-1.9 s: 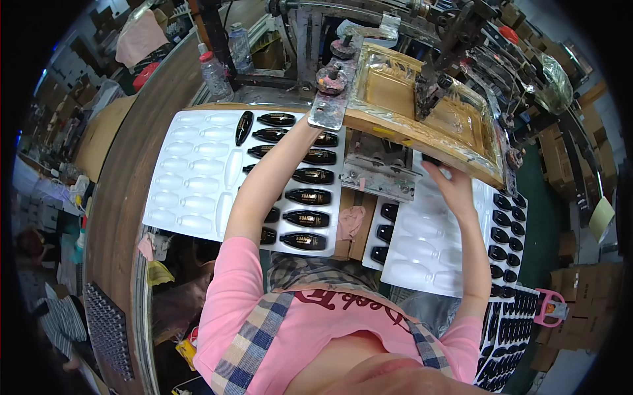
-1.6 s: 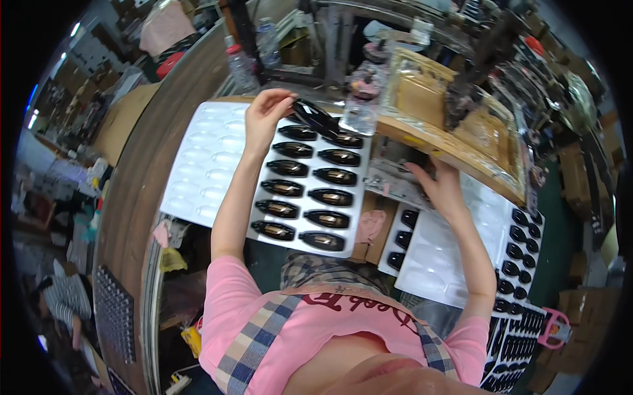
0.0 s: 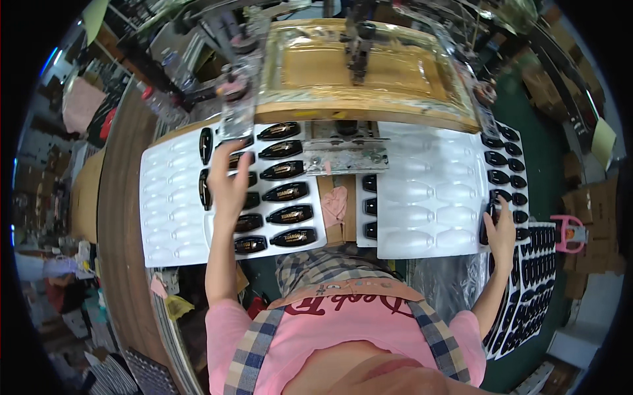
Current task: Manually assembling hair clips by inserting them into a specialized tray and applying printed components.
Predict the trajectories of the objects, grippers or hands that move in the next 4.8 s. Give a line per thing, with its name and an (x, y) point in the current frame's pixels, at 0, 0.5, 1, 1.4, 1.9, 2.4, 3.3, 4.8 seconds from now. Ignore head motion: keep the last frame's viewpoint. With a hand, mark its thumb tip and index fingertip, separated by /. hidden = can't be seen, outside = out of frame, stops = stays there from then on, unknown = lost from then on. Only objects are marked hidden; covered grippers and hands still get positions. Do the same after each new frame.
glossy black oval clip shell: (345, 127) (269, 156) (204, 187) (202, 236) (208, 235) stops
glossy black oval clip shell: (494, 206) (455, 141) (361, 121) (355, 122) (348, 124) (340, 125) (340, 125) (182, 143)
glossy black oval clip shell: hidden hidden hidden hidden hidden (501, 234) (497, 196) hidden
left hand: (246, 154)/(241, 144) (301, 63)/(306, 60) (177, 196)/(177, 189) (193, 255)/(191, 252) (207, 258)/(196, 260) (257, 155)/(259, 146) (297, 111)/(295, 96) (166, 148)/(165, 147)
right hand: (490, 215)/(502, 197) (447, 160)/(459, 119) (339, 138)/(349, 106) (413, 136)/(419, 106) (469, 167)/(477, 142) (494, 228)/(511, 221) (493, 204)/(501, 181) (495, 203)/(516, 198)

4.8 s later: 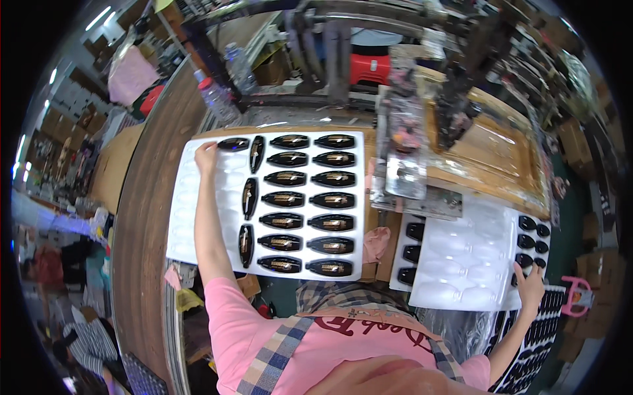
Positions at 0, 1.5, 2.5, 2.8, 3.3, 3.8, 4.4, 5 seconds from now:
glossy black oval clip shell: hidden (259, 141) (222, 158) (226, 156) (229, 163) stops
glossy black oval clip shell: (520, 276) (433, 186) hidden hidden hidden hidden (220, 174) (226, 180)
glossy black oval clip shell: hidden hidden hidden (523, 255) (525, 244) (444, 184) hidden hidden
left hand: (214, 145)/(213, 143) (235, 126)/(239, 116) (199, 151)/(198, 144) (205, 154)/(205, 149) (285, 149)/(286, 134) (373, 102)/(376, 93) (199, 165)/(203, 171) (285, 145)/(282, 130)
right hand: (518, 267)/(537, 264) (417, 192)/(424, 170) (501, 214)/(510, 194) (523, 250)/(538, 244) (530, 246)/(533, 236) (423, 186)/(434, 162) (501, 209)/(509, 193) (525, 228)/(530, 219)

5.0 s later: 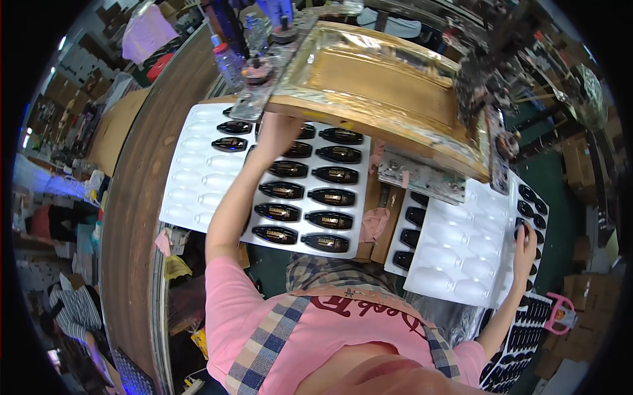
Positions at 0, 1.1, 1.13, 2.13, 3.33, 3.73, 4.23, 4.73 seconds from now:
left hand: (297, 112)/(296, 98) (202, 146)/(206, 153) (202, 147)/(206, 153) outside/(464, 21) outside outside outside (496, 23)/(491, 25)
right hand: (521, 229)/(526, 221) (483, 169)/(485, 157) (483, 169)/(485, 157) (483, 172)/(479, 160) (461, 167)/(439, 145) (423, 162)/(408, 142) (449, 131)/(414, 116) (436, 111)/(416, 96)

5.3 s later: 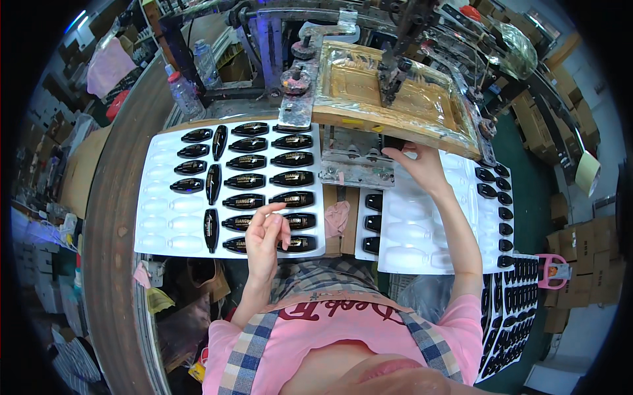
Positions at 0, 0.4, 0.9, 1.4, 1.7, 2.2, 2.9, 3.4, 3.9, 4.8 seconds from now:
glossy black oval clip shell: (394, 144) (368, 143) hidden hidden hidden hidden (183, 204) stops
glossy black oval clip shell: (487, 191) (487, 191) (487, 191) (487, 191) (480, 185) (398, 148) hidden hidden hidden hidden
left hand: (278, 217)/(283, 206) (290, 220)/(295, 211) (313, 228)/(319, 222) (284, 169)/(289, 162) (315, 118)/(312, 107) (306, 82)/(309, 76) (161, 205)/(160, 202) (160, 189)/(159, 185) (297, 131)/(296, 125) (312, 100)/(313, 88)
right hand: (388, 148)/(394, 137) (367, 154)/(374, 142) (424, 180)/(429, 161) (477, 188)/(494, 185) (477, 182)/(480, 178) (378, 150)/(386, 133) (454, 180)/(463, 158) (511, 243)/(526, 242) (495, 263)/(508, 258) (506, 249)/(510, 247)

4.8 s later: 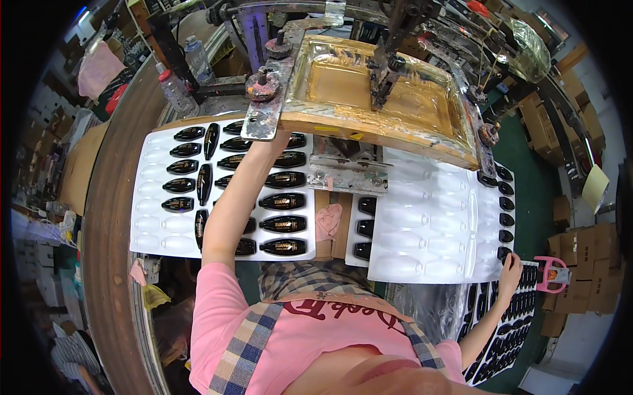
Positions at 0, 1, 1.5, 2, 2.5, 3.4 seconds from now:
glossy black oval clip shell: hidden (324, 215) (180, 206) (180, 224) stops
glossy black oval clip shell: (505, 256) hidden hidden hidden hidden (173, 242)
glossy black oval clip shell: (505, 236) (505, 236) (505, 236) (497, 255) (429, 179) hidden
left hand: (305, 99)/(306, 86) (289, 168)/(279, 165) (154, 204)/(149, 203) (159, 220)/(157, 217) (338, 110)/(341, 103) (150, 242)/(150, 238)
right hand: (509, 255)/(513, 252) (387, 167)/(401, 141) (499, 232)/(515, 226) (508, 246)/(510, 243) (450, 183)/(459, 166) (477, 176)/(487, 165)

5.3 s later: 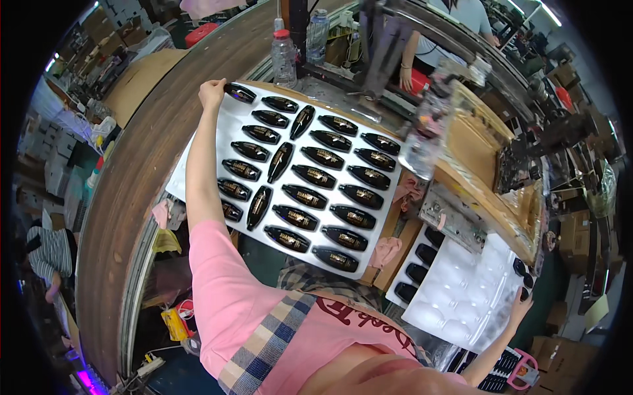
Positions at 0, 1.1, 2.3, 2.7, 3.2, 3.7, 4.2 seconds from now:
glossy black oval clip shell: hidden (440, 156) (232, 107) (239, 109) stops
glossy black oval clip shell: (524, 293) (502, 251) hidden hidden hidden (236, 106) (229, 122)
glossy black oval clip shell: hidden (527, 298) (527, 280) (524, 290) (471, 217) hidden hidden
left hand: (225, 79)/(222, 84) (447, 160)/(452, 149) (217, 99)/(217, 97) (335, 98)/(337, 90) (454, 135)/(457, 131) (222, 90)/(218, 91) (216, 104)/(215, 103)
right hand: (521, 289)/(531, 289) (496, 256)/(506, 247) (525, 277)/(528, 283) (528, 286)/(529, 286) (466, 219)/(478, 204) (503, 236)/(509, 229) (516, 261)/(525, 263)

